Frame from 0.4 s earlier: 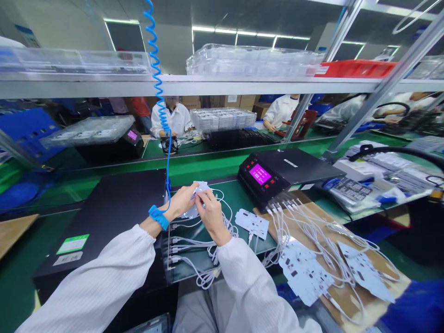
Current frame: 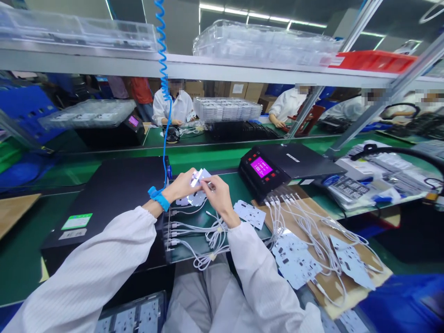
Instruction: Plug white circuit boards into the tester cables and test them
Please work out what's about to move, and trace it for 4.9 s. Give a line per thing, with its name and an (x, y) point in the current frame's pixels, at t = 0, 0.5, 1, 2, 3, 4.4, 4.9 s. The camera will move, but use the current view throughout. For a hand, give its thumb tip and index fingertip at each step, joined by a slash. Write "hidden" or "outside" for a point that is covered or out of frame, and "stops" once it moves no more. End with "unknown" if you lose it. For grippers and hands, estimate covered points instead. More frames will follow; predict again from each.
white circuit board: (202, 179) (201, 199) (200, 215) stops
white circuit board: hidden (185, 183) (188, 174) (207, 189) (205, 188) (203, 190) (204, 192)
white tester cable: (216, 188) (215, 196) (213, 204) hidden hidden hidden hidden
white tester cable: hidden hidden (214, 221) (222, 207) (217, 204) stops
left hand: (203, 186)/(197, 181) (190, 182)/(185, 170) (187, 178)/(184, 166) (210, 192)/(210, 177) (211, 190)/(211, 177) (210, 192)/(209, 178) (211, 194)/(210, 183)
right hand: (202, 182)/(199, 183) (202, 192)/(201, 193) (216, 218)/(214, 216) (224, 209)/(221, 209) (222, 205)/(216, 207) (214, 199)/(211, 205) (215, 201)/(214, 205)

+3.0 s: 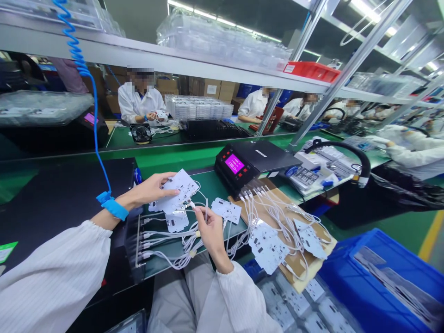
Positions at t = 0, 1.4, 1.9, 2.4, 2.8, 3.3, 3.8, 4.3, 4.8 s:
left hand: (183, 192)/(185, 178) (183, 195)/(183, 179) (184, 196)/(184, 184) (184, 194)/(183, 181) (185, 197)/(183, 192) (184, 203)/(180, 208) (185, 209)/(185, 213) (178, 209)/(175, 212) (178, 205)/(166, 204)
right hand: (196, 207)/(191, 209) (189, 200)/(186, 207) (190, 202)/(189, 207) (190, 199)/(188, 204) (202, 204)/(196, 196) (183, 202)/(179, 199) stops

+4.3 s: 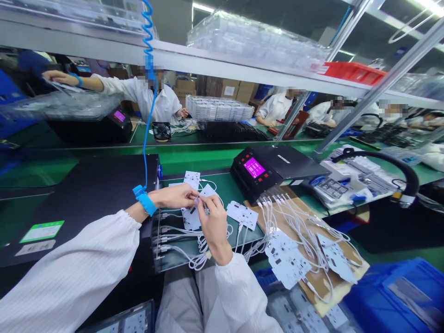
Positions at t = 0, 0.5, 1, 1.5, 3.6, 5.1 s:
white circuit board: (205, 196) (205, 195) (203, 196) (200, 199) (188, 214) (188, 214)
white circuit board: (242, 215) (242, 215) (242, 215) (242, 215) (240, 217) (238, 207)
left hand: (198, 207)/(195, 210) (198, 204)/(187, 201) (197, 203)/(191, 204) (199, 201)/(189, 200) (173, 203)/(147, 185) (247, 205)/(238, 192)
right hand: (200, 199)/(195, 197) (201, 201)/(197, 199) (199, 200)/(196, 198) (213, 211)/(210, 208) (242, 215)/(239, 209) (256, 206)/(252, 207)

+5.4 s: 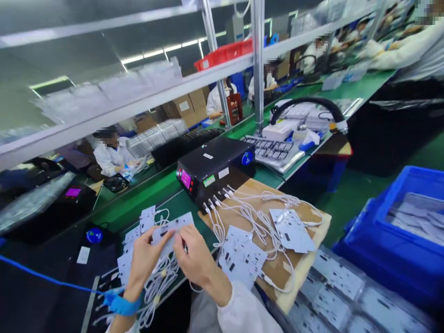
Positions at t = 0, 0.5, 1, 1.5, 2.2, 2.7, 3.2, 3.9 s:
white circuit board: (173, 233) (163, 254) (174, 247) (185, 239) (223, 230) (214, 225) (196, 230) (214, 240)
left hand: (175, 229)/(170, 229) (162, 248)/(155, 247) unknown
right hand: (178, 234)/(176, 243) (178, 272)/(179, 268) outside (225, 241)/(229, 239) (234, 218)/(236, 227) (242, 232)/(243, 234) (237, 237)/(243, 236) (239, 237)/(248, 243)

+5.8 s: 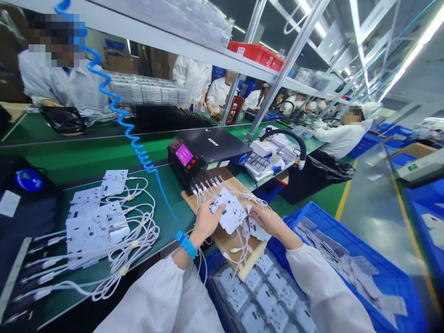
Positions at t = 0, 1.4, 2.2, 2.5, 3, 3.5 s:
white circuit board: (228, 210) (228, 208) (234, 281) outside (289, 297) (287, 287)
white circuit board: (231, 214) (231, 212) (229, 288) outside (288, 301) (286, 290)
white circuit board: (257, 225) (234, 214) (249, 290) outside (292, 303) (289, 291)
left hand: (225, 203)/(222, 205) (229, 207)/(222, 202) (238, 274)/(226, 256) (244, 321)/(240, 311) (232, 296)/(227, 277) (230, 300)/(226, 286)
right hand: (249, 212)/(250, 216) (242, 226)/(246, 232) (292, 272)/(278, 251) outside/(238, 302) (295, 301)/(302, 295) (293, 286)/(298, 289)

